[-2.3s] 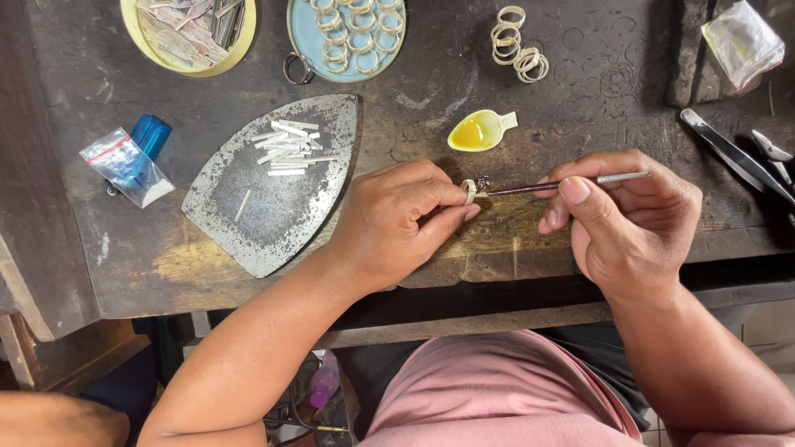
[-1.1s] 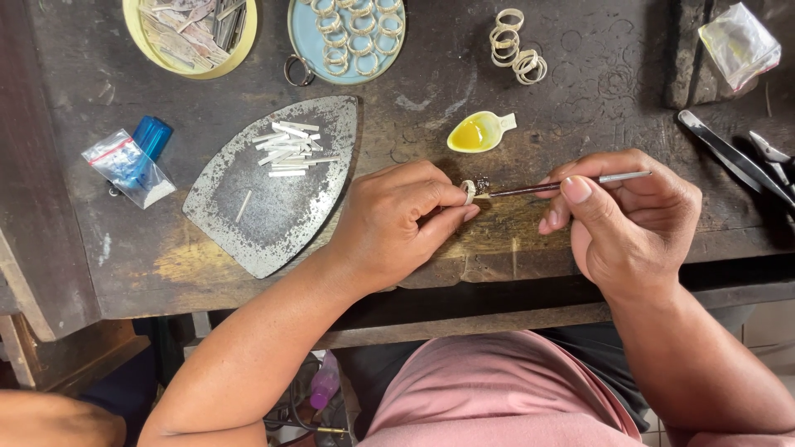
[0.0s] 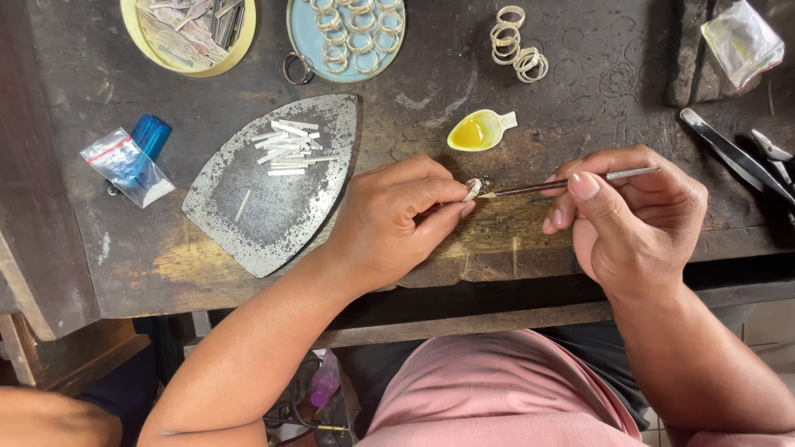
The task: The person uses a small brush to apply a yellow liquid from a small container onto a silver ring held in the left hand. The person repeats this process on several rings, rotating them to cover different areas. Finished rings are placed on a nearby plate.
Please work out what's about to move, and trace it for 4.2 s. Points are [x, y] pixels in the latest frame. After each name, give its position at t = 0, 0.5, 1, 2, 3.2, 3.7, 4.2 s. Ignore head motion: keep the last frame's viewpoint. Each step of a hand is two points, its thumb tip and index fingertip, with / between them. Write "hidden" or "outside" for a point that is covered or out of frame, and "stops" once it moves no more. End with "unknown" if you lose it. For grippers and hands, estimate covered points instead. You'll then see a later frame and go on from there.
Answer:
right hand: [575, 175]/[574, 180] [571, 178]/[569, 180] [574, 178]/[569, 180] [571, 178]/[570, 179] [570, 184]/[567, 179] [569, 183]/[567, 178] [584, 176]/[599, 192]

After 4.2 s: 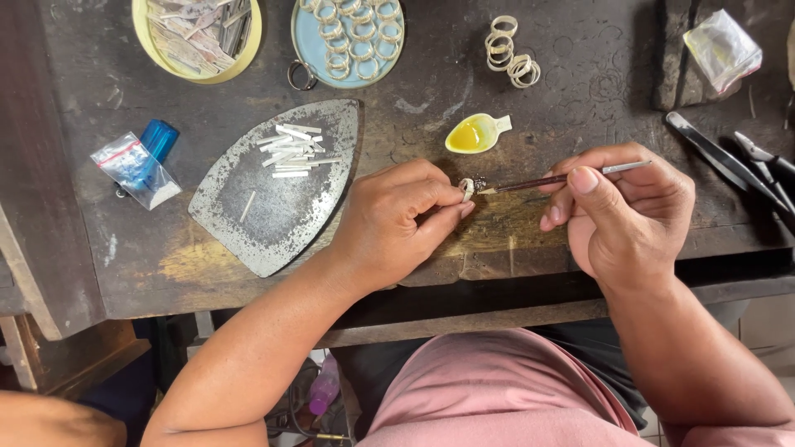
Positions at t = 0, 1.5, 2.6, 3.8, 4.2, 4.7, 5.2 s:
silver ring: [467, 189] [458, 179] [456, 173] [457, 174] [457, 175] [457, 175] [451, 162]
small thin brush with dark red handle: [564, 178] [548, 174] [552, 120] [562, 175] [551, 177] [548, 177] [562, 166]
left hand: [472, 202]/[462, 205] [470, 195]/[457, 202] [466, 191]/[459, 193] [468, 192]/[458, 198] [469, 190]/[457, 199] [470, 190]/[457, 198] [456, 178]/[450, 184]
right hand: [576, 173]/[591, 188] [563, 174]/[551, 166] [553, 116]/[554, 114] [582, 179]/[571, 170] [566, 184]/[555, 171] [561, 184]/[552, 170] [567, 168]/[565, 157]

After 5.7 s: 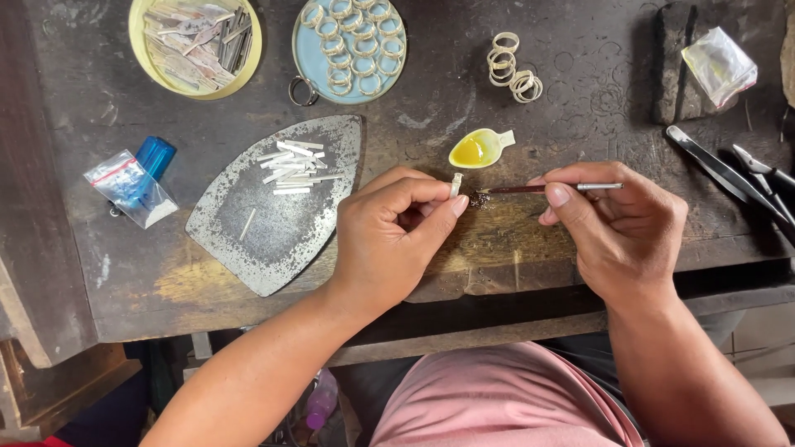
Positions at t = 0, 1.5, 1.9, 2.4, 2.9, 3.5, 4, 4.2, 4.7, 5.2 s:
silver ring: [456, 185] [471, 195] [472, 195] [471, 196] [471, 199] [470, 206] [471, 227] stops
small thin brush with dark red handle: [549, 187] [563, 190] [563, 191] [582, 174] [553, 138] [553, 141] [566, 206] [559, 211] [556, 211] [566, 208]
left hand: [460, 199]/[453, 204] [472, 209]/[467, 205] [472, 209]/[468, 205] [471, 209]/[469, 204] [467, 210]/[466, 202] [460, 210]/[466, 203] [465, 218]/[480, 214] stops
right hand: [551, 187]/[553, 183] [577, 189]/[563, 183] [575, 190]/[563, 184] [600, 170]/[585, 165] [554, 130]/[552, 130] [554, 133]/[552, 134] [583, 198]/[571, 201] [573, 204]/[563, 213] [566, 204]/[556, 207] [579, 202]/[567, 203]

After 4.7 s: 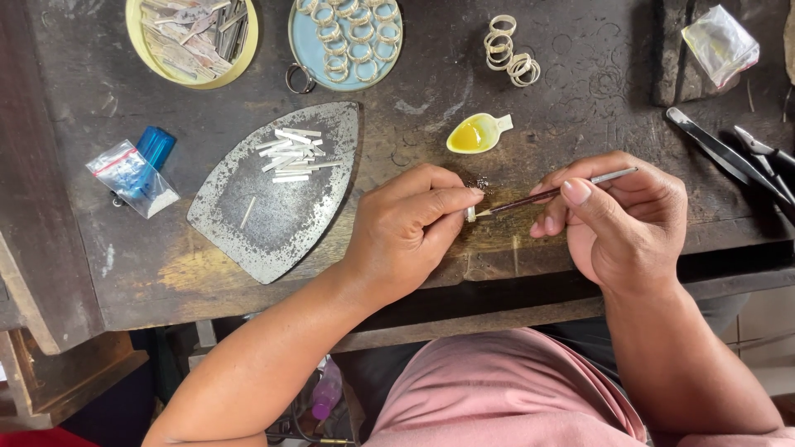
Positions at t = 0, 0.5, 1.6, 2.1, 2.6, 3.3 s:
silver ring: [471, 212] [470, 210] [470, 190] stops
small thin brush with dark red handle: [555, 192] [566, 189] [553, 174] [572, 180] [557, 183] [569, 179]
left hand: [464, 200]/[481, 198] [463, 196]/[477, 194] [472, 200]/[467, 204] stops
right hand: [565, 185]/[556, 189] [578, 183]/[567, 184] [552, 172]/[558, 166] [587, 177]/[573, 170] [567, 184]/[558, 176] [590, 178]/[573, 170]

